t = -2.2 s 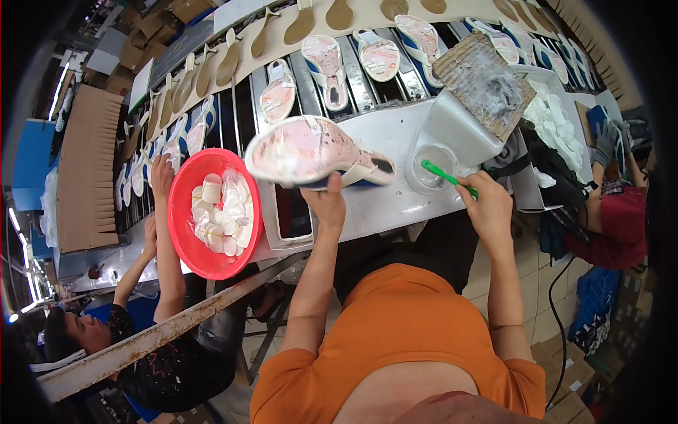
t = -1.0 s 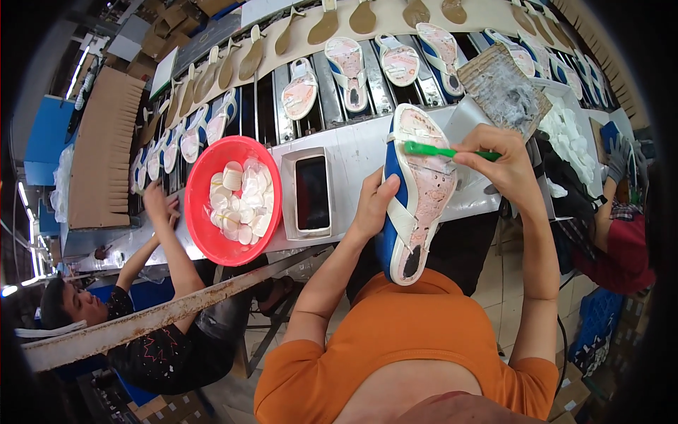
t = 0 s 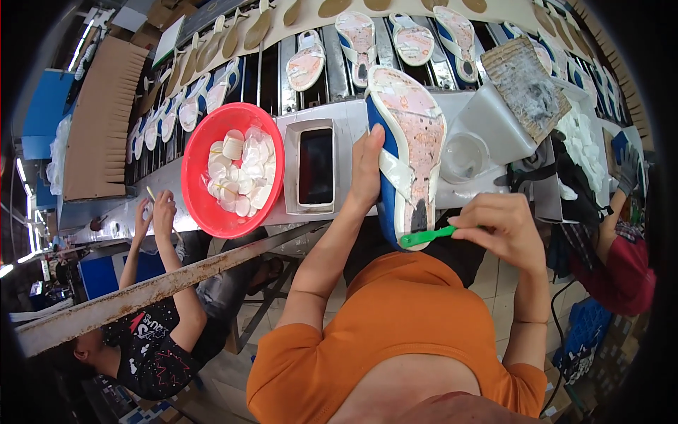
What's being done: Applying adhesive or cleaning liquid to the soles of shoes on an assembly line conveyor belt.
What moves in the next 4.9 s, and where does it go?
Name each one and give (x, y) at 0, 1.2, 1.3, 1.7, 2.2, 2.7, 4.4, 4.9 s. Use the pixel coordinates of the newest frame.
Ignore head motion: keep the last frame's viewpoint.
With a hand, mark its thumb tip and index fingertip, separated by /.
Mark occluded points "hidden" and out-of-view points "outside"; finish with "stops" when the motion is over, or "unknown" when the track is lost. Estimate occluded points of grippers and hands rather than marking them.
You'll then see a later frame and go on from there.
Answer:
green toothbrush: (434, 234) (447, 182) (428, 194) (435, 105) (492, 130) (566, 117) (576, 82) (510, 146)
blue and white wedge sandal: (406, 155) (360, 119) (368, 119) (404, 143) (377, 134) (375, 142) (398, 140) (384, 146)
thin white strip: hidden hidden hidden hidden hidden hidden (518, 134) (453, 223)
left hand: (374, 125)/(401, 128) (314, 108)/(338, 79) (321, 111)/(343, 83) (366, 140)/(393, 117) (354, 117)/(365, 112) (369, 114)/(352, 102) (512, 158)/(505, 151) (388, 127)/(365, 120)
right hand: (463, 221)/(470, 216) (470, 191)/(473, 183) (461, 190)/(464, 183) (464, 116)/(470, 110) (519, 144)/(519, 132) (567, 146)/(569, 135) (535, 100)/(537, 96) (466, 186)/(471, 178)

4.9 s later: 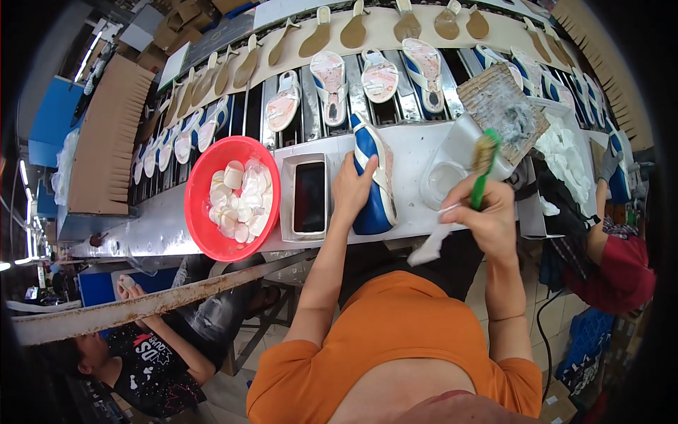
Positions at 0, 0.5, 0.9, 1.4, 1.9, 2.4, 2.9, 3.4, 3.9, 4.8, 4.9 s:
green toothbrush: (482, 172) (432, 157) (410, 214) (454, 73) (504, 103) (513, 120) (532, 161) (472, 148) (462, 200) (398, 209) (396, 203)
blue and white wedge sandal: (372, 178) (396, 184) (376, 177) (346, 152) (201, 90) (232, 113) stops
blue and white wedge sandal: (329, 87) (329, 87) (329, 87) (329, 87) (329, 87) (329, 87) (297, 63) (409, 174) (352, 194) (378, 211) (376, 212)
thin white strip: (430, 246) (414, 211) (393, 185) (364, 159) hidden hidden hidden hidden hidden hidden hidden
left hand: (376, 160)/(356, 153) (376, 171)/(388, 159) (350, 165)/(370, 155) (315, 136)/(334, 132) (227, 71)/(210, 86) (273, 50)/(261, 58) (328, 81)/(276, 66) (386, 191)/(366, 153) (383, 192)/(363, 173) (355, 218)/(361, 189) (347, 217)/(360, 189)
right hand: (442, 211)/(446, 204) (412, 186)/(420, 178) (435, 223)/(434, 214) (472, 106)/(473, 91) (506, 135)/(506, 124) (511, 146)/(509, 134) (500, 177)/(489, 163) (444, 171)/(441, 159) (469, 214)/(474, 206) (417, 216)/(414, 210) (414, 212)/(413, 207)

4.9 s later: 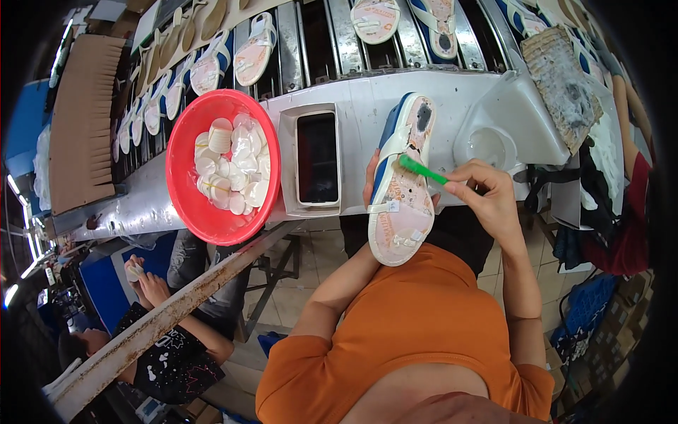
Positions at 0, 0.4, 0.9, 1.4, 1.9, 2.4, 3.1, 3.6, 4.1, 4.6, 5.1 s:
green toothbrush: (428, 173) (435, 152) (434, 148) (420, 212) (416, 214) (427, 216) (495, 166) (499, 154) (496, 110) (485, 180) (486, 136)
blue and white wedge sandal: (402, 180) (401, 178) (402, 180) (404, 185) (407, 186) (404, 157) (410, 135) (442, 171) (474, 185) (449, 178) (455, 180)
left hand: (367, 189)/(380, 150) (369, 190)/(382, 150) (419, 198)/(383, 154) (433, 196)/(378, 156) (442, 188)/(379, 133) (433, 182)/(399, 115) (354, 113)/(377, 97) (391, 133)/(419, 128) (432, 160)/(438, 138) (402, 139)/(426, 132) (391, 128)/(429, 123)
right hand: (450, 187)/(448, 179) (457, 163)/(459, 159) (457, 165)/(457, 161) (446, 222)/(448, 210) (448, 231)/(448, 222) (455, 215)/(458, 202) (505, 181)/(511, 179) (519, 173)/(520, 165) (516, 124)/(520, 121) (511, 190)/(522, 182) (496, 172)/(506, 166)

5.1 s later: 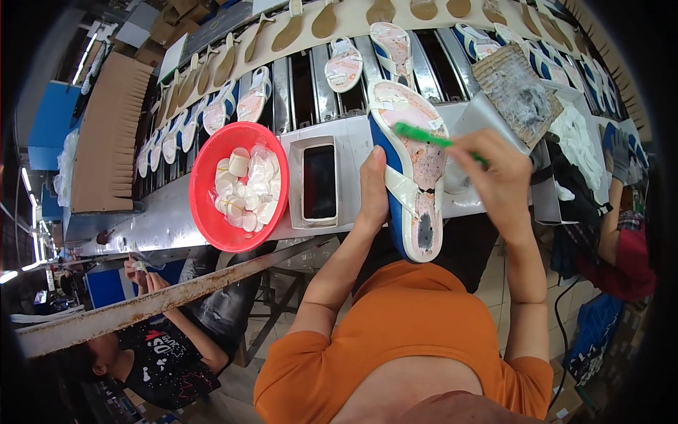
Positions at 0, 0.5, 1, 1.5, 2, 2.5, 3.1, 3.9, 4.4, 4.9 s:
green toothbrush: (436, 141) (441, 184) (414, 245) (427, 191) (421, 207) (430, 167) (521, 136) (574, 95) (595, 63) (534, 82)
blue and white wedge sandal: (408, 170) (401, 160) (391, 148) (376, 139) (343, 126) (376, 139) (368, 148) (378, 169) (371, 152) (371, 152)
thin white strip: hidden hidden hidden hidden hidden hidden hidden hidden (552, 90) (478, 127)
left hand: (370, 148)/(403, 145) (360, 138)/(394, 136) (353, 122)/(388, 118) (334, 118)/(374, 102) (300, 129)/(320, 98) (333, 126)/(359, 103) (338, 133)/(356, 122) (373, 151)/(360, 150) (484, 151)/(466, 107) (431, 156)/(414, 146)
right hand: (449, 167)/(457, 161) (460, 191)/(468, 186) (446, 229)/(455, 220) (454, 196)/(462, 188) (452, 208)/(459, 200) (453, 180)/(461, 174) (533, 155)/(535, 145) (567, 110)/(574, 106) (569, 86)/(571, 81) (495, 123)/(501, 117)

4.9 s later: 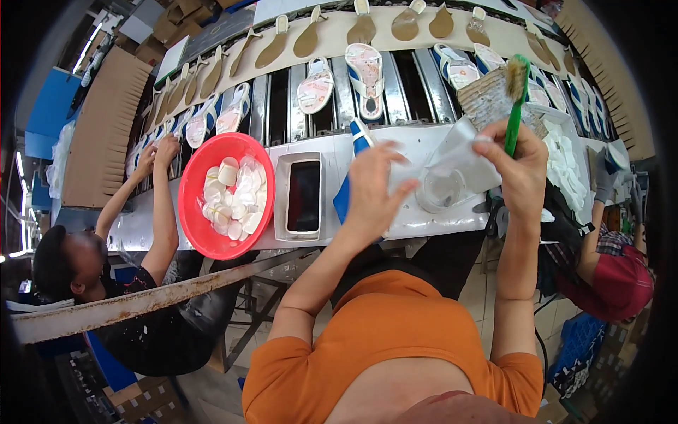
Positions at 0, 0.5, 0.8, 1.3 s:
green toothbrush: (516, 108) (436, 178) (416, 156) (405, 222)
blue and white wedge sandal: (353, 170) (381, 183) (386, 186) (367, 176)
thin white strip: (458, 152) (405, 225) (403, 218) (386, 193)
left hand: (412, 177)/(396, 167) (362, 166)/(372, 156) (369, 173)/(377, 154) (346, 163)/(361, 150)
right hand: (474, 148)/(480, 141) (415, 218)/(421, 213) (404, 195)/(419, 169) (440, 227)/(435, 221)

